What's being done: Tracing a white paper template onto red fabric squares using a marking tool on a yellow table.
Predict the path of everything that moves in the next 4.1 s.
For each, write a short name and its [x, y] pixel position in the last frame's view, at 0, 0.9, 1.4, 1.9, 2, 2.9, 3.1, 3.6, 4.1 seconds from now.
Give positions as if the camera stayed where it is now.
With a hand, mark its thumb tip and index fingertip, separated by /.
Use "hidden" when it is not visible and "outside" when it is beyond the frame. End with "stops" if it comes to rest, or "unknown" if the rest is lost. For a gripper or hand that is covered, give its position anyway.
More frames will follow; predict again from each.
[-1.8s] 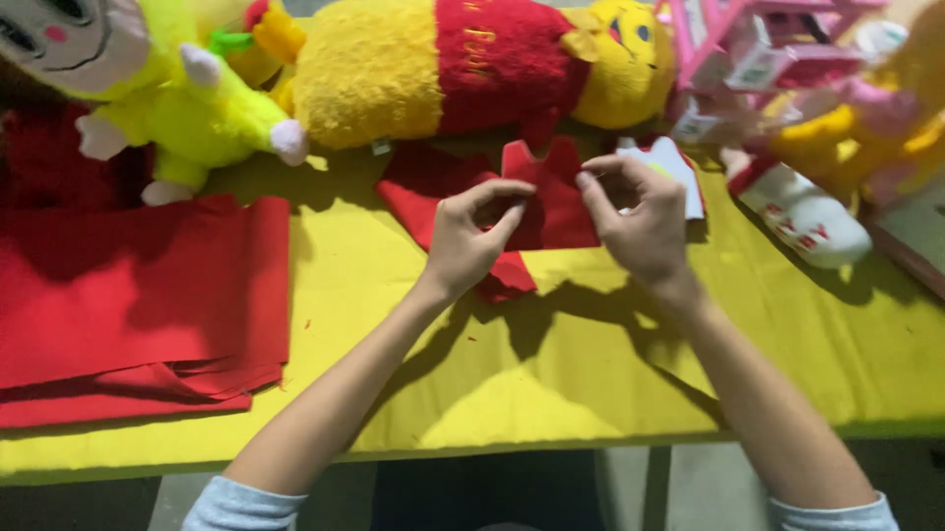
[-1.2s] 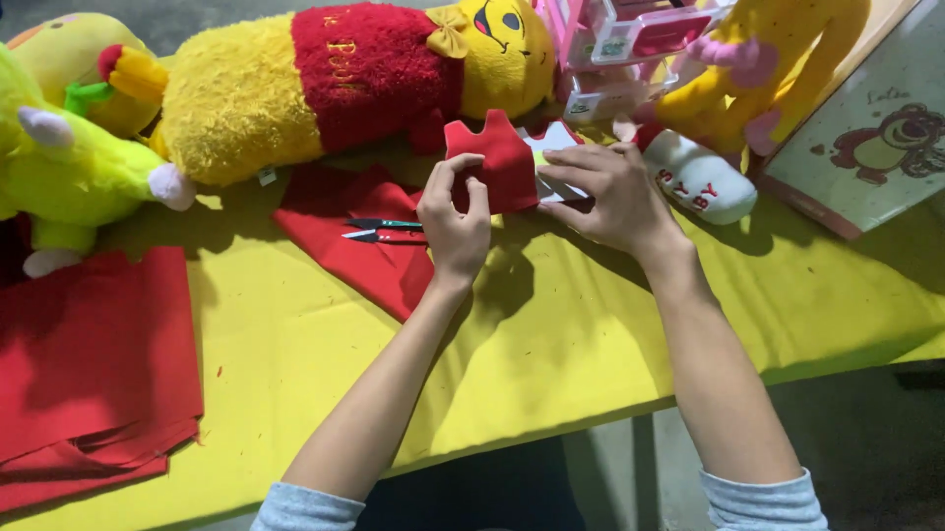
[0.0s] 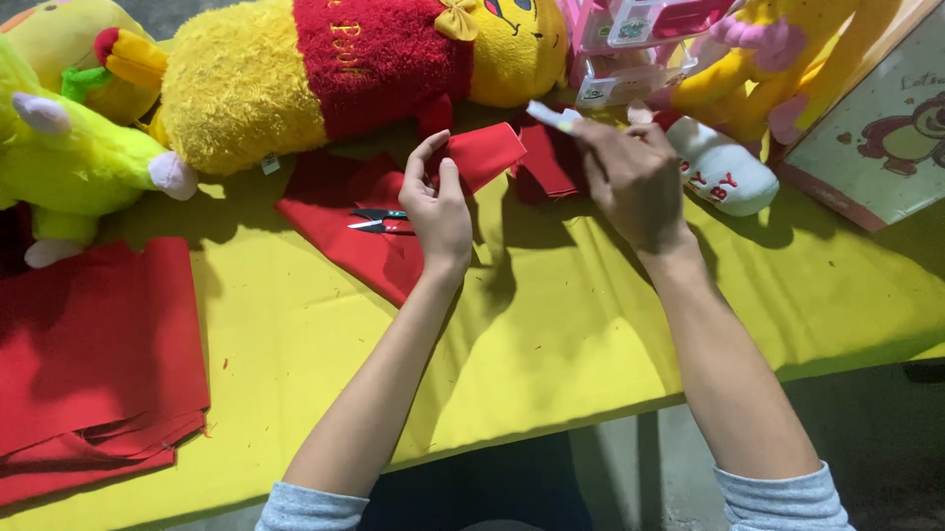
red vest-shaped fabric cutout: [480, 155] [489, 122] [578, 159] [570, 153] [568, 154] [557, 150] [556, 151] [551, 151] [537, 154]
white paper vest template: [558, 118] [438, 236] stops
left hand: [449, 164]/[445, 130] [458, 127]/[459, 88] [554, 184]/[562, 138] [545, 188]/[537, 157] [545, 187]/[535, 158] [548, 188]/[529, 147] [552, 189]/[532, 150] [546, 181]/[538, 143] [398, 166]/[401, 143]
right hand: [588, 148]/[573, 135] [523, 235]/[520, 204] [589, 126]/[606, 92] [591, 132]/[578, 107] [586, 134]/[574, 110] [565, 144]/[568, 114] [567, 147]/[571, 121] [560, 146]/[562, 139] [474, 240]/[474, 211]

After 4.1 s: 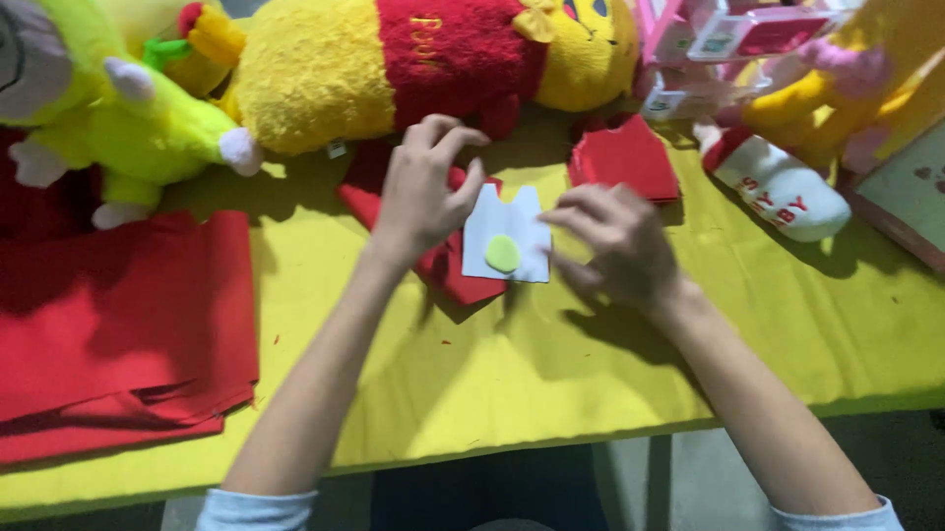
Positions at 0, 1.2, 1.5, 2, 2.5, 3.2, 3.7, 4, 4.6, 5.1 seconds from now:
white paper vest template: [506, 237] [496, 227] [529, 204] [507, 195] [501, 190] [496, 200] [496, 200] [487, 191] [473, 187] [445, 169]
red and black thread snips: [441, 219] [441, 219] [460, 219] [485, 177] [523, 166] [537, 157] [558, 150] [556, 152] [537, 168] [523, 172]
irregular red fabric remnant: [436, 239] [425, 220] [424, 222] [439, 270] [441, 278] stops
left hand: [477, 165]/[483, 143] [394, 173]/[385, 188] [382, 161]/[379, 174] [413, 215]/[409, 224] [472, 254]/[486, 220] [467, 210]/[472, 208] [472, 240]/[498, 218] [485, 245]/[490, 214] [484, 240]/[479, 217] [479, 241]/[459, 193]
right hand: [542, 247]/[547, 218] [454, 265]/[451, 213] [478, 241]/[484, 215] [484, 203]/[496, 181] [511, 174]/[524, 155] [520, 176]/[535, 158] [547, 163]/[560, 149] [544, 163]/[555, 151] [537, 169]/[541, 162] [521, 174]/[529, 165]

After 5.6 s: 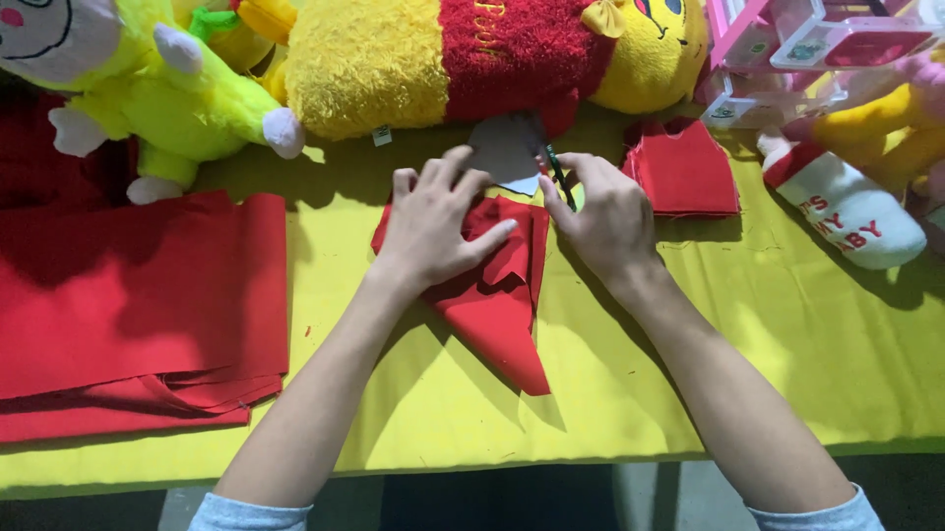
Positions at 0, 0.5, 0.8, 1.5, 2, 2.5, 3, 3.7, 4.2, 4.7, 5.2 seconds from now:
yellow-green tailor's chalk: [576, 195] [576, 195] [576, 195] [548, 179] [563, 172] [569, 167] hidden hidden hidden hidden hidden
red and black thread snips: [552, 167] [529, 172] [525, 168] [543, 167] stops
irregular red fabric remnant: [478, 280] [490, 293] [487, 293] [489, 295] [490, 293] [489, 277] [507, 257] [505, 234] [501, 245] [499, 253] [486, 276]
left hand: [511, 232]/[488, 184] [511, 245]/[472, 233] [517, 252]/[510, 205] [526, 257]/[520, 198] [533, 257]/[528, 195] [504, 195]/[511, 187] [512, 222]/[508, 182] [476, 183]/[470, 204] [483, 193]/[485, 148] [492, 212]/[499, 143] [488, 237]/[505, 227]
right hand: [545, 180]/[561, 165] [537, 193]/[551, 167] [550, 209]/[542, 164] [554, 195]/[549, 167] [564, 179]/[571, 163] [521, 211]/[520, 199] [561, 156]/[539, 167] [559, 153]/[545, 159] [545, 166]/[537, 168] [544, 167]/[531, 170] [541, 183]/[535, 177]

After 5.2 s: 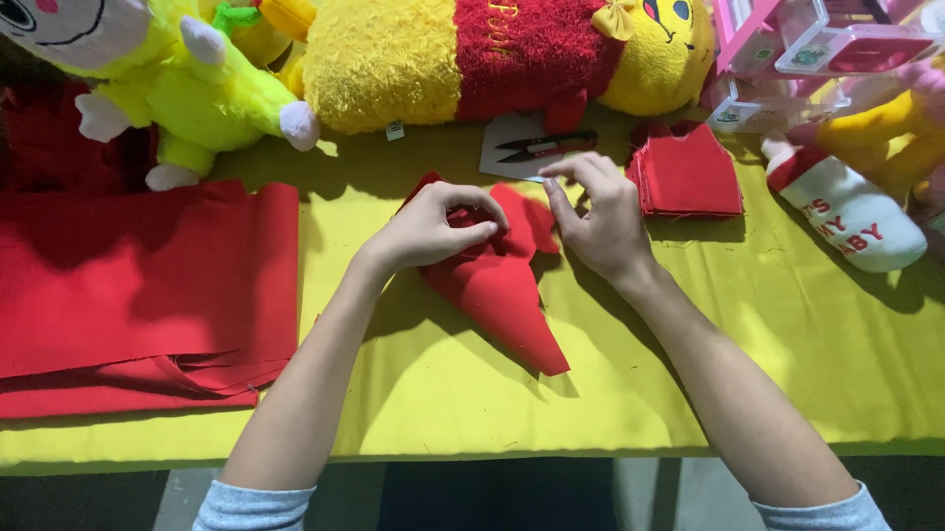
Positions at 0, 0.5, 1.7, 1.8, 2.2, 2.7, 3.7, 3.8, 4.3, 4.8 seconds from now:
white paper vest template: [521, 148] [521, 148] [525, 161] [522, 170] [517, 168] [513, 171] [520, 162] [524, 159] [510, 170] [474, 203]
irregular red fabric remnant: [493, 270] [487, 256] [480, 261] [479, 262] [480, 264] [484, 269] [479, 262] [478, 257] [485, 261] [497, 272]
left hand: [496, 232]/[512, 222] [481, 195]/[494, 176] [488, 203]/[494, 175] [486, 204]/[492, 178] [483, 201]/[489, 178] [483, 199]/[487, 183] [474, 196]/[477, 181] [476, 198]/[477, 179] [475, 192]/[477, 161] [481, 190]/[474, 134]
right hand: [549, 180]/[543, 174] [550, 194]/[548, 168] [542, 195]/[544, 186] [557, 180]/[553, 175] [534, 205]/[532, 192] [537, 203]/[540, 198] [558, 189]/[557, 185] [569, 179]/[566, 175] [552, 200]/[558, 207] [503, 242]/[513, 207]

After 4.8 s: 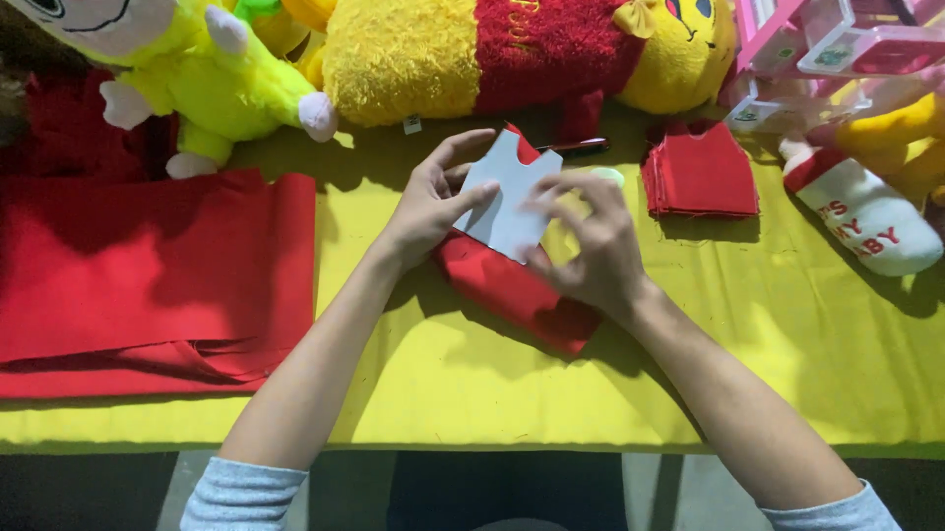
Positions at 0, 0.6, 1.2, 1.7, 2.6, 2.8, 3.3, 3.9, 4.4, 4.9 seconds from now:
white paper vest template: [508, 199] [524, 211] [524, 208] [533, 189] [629, 133] [644, 119] [583, 179] [512, 262] [542, 261] [527, 282]
irregular red fabric remnant: [511, 268] [521, 258] [520, 257] [530, 254] [481, 231] [481, 293] [458, 276] [467, 269] stops
left hand: [498, 187]/[492, 132] [509, 204]/[511, 163] [507, 197]/[510, 164] [510, 222]/[518, 178] [419, 218]/[425, 200] [394, 217]/[413, 185] [493, 298]/[496, 233] [445, 266]/[457, 201] [453, 264]/[472, 251] [453, 266]/[462, 233]
right hand: [519, 238]/[530, 204] [546, 192]/[561, 149] [554, 177]/[560, 182] [579, 156]/[579, 170] [693, 126]/[668, 127] [717, 118]/[694, 117] [637, 157]/[619, 132] [546, 248]/[549, 236] [554, 221]/[564, 201] [529, 252]/[520, 235]

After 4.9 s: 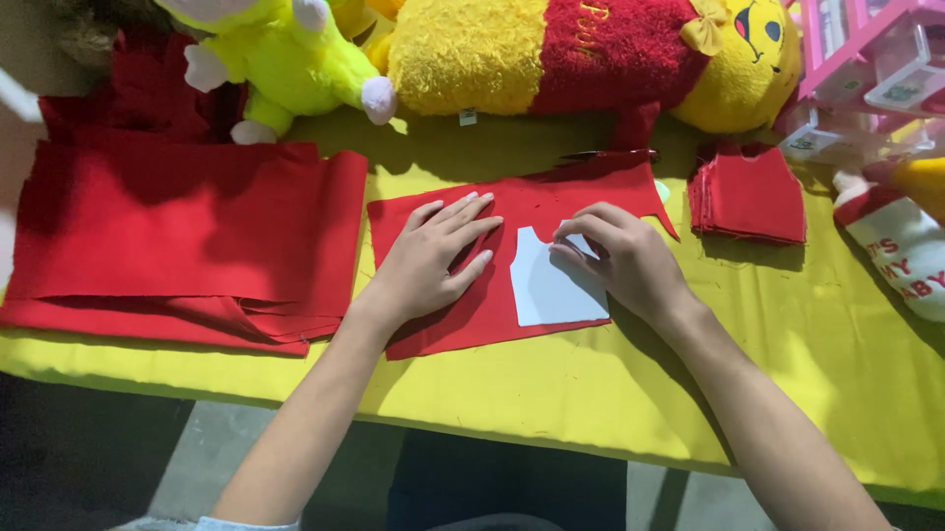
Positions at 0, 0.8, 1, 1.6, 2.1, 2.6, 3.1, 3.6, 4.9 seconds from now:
white paper vest template: [558, 280] [562, 281] [553, 271] [559, 208] [562, 204] [595, 207] [603, 204] [612, 202] [556, 234]
left hand: [489, 256]/[501, 224] [490, 249]/[505, 225] [523, 278]/[538, 250] [568, 243]/[560, 188] [559, 240]/[561, 184] [577, 246]/[580, 193] [579, 237]/[586, 193] [589, 240]/[589, 191] [548, 247]/[514, 238]
right hand: [564, 251]/[558, 233] [563, 287]/[557, 253] [551, 275]/[550, 240] [595, 223]/[594, 212] [619, 224]/[606, 220] [640, 211]/[628, 202] [660, 202]/[636, 188] [689, 186]/[657, 184] [587, 228]/[570, 214]

